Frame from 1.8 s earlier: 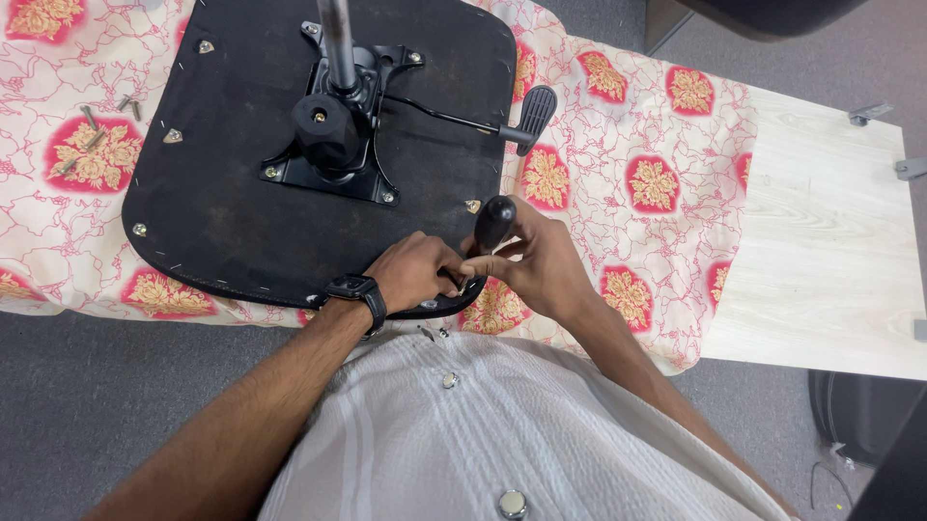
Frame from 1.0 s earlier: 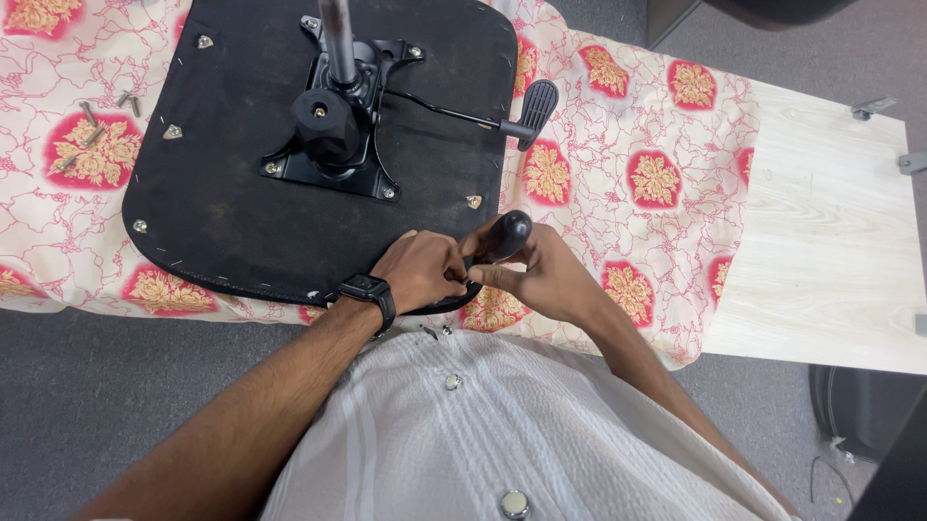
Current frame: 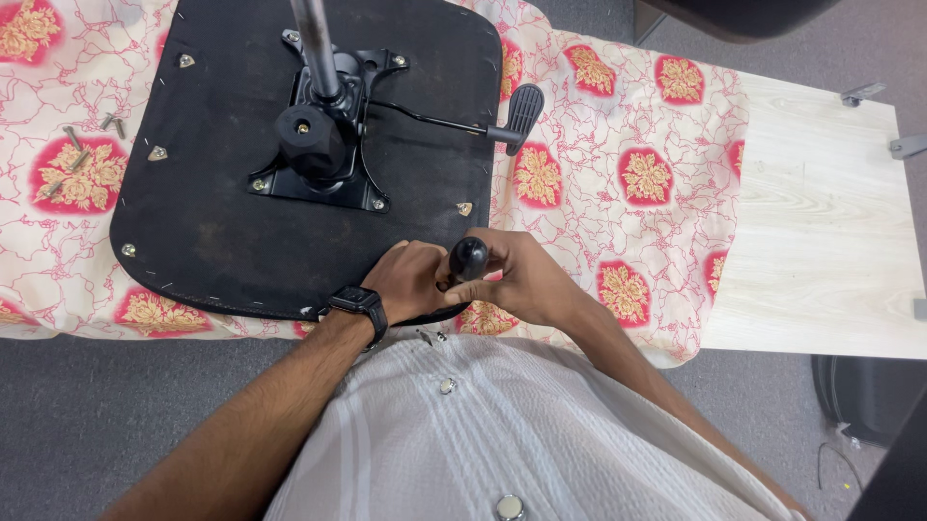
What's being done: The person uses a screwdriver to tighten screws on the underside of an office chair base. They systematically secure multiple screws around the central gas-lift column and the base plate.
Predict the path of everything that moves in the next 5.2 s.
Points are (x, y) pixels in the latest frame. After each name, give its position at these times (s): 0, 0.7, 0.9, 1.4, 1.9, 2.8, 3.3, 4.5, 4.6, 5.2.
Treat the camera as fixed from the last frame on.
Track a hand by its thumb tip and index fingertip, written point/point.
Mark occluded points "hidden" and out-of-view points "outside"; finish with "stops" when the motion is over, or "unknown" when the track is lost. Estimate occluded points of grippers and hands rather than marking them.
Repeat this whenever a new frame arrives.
black-handled screwdriver: (466, 260) (455, 264) (465, 262) (472, 241) (480, 239) (467, 257) (470, 248) (480, 231) (486, 229) (486, 239)
left hand: (466, 295)/(432, 290) (469, 292)/(445, 284) (461, 297)/(439, 293) (461, 294)/(451, 287) (458, 292)/(441, 289) (476, 294)/(435, 293) (459, 295)/(441, 290) (454, 301)/(449, 290) stops
right hand: (448, 303)/(448, 277) (443, 305)/(454, 272) (446, 305)/(471, 271) (458, 282)/(445, 267) (451, 282)/(445, 264) (450, 298)/(456, 271) (455, 287)/(452, 273) (467, 278)/(456, 260) (467, 273)/(458, 255) (465, 282)/(459, 262)

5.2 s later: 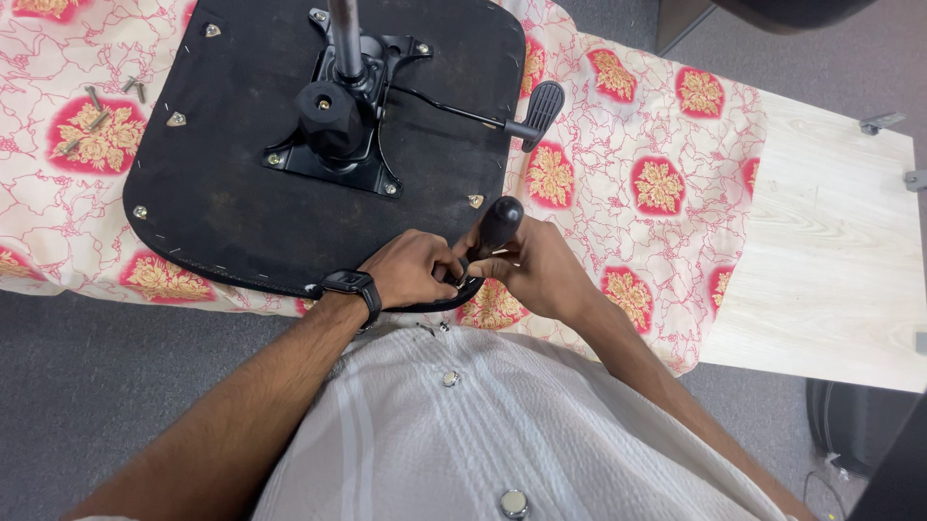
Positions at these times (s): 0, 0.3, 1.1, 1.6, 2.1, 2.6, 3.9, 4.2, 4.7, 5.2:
black-handled screwdriver: (495, 229) (497, 232) (483, 237) (470, 239) (472, 239) (449, 260) (490, 235) (491, 246) (479, 241) (492, 251)
left hand: (452, 292)/(455, 274) (451, 294)/(455, 274) (458, 285)/(439, 285) (455, 288)/(437, 285) (456, 288)/(438, 287) (475, 284)/(447, 278) (462, 286)/(444, 286) (462, 282)/(441, 288) (468, 286)/(446, 290) (467, 281)/(449, 282)
right hand: (471, 270)/(467, 250) (464, 269)/(477, 250) (455, 273)/(462, 260) (467, 276)/(453, 262) (454, 276)/(453, 257) (459, 289)/(449, 268) (469, 267)/(467, 254) (457, 278)/(462, 261) (460, 275)/(465, 258) (460, 269)/(472, 255)

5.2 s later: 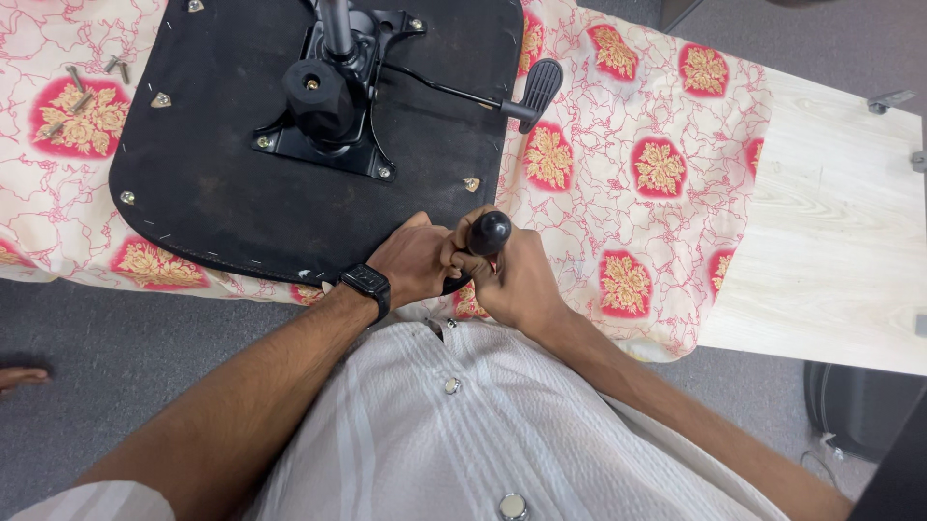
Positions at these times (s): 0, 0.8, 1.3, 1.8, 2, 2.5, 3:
black-handled screwdriver: (488, 234) (497, 216) (502, 225) (483, 229) (493, 229) stops
right hand: (455, 253)/(468, 239) (476, 251)/(471, 233) (471, 247)/(477, 232) (467, 261)/(464, 239) (482, 255)/(468, 231) (463, 262)/(472, 237) (455, 259)/(465, 244)

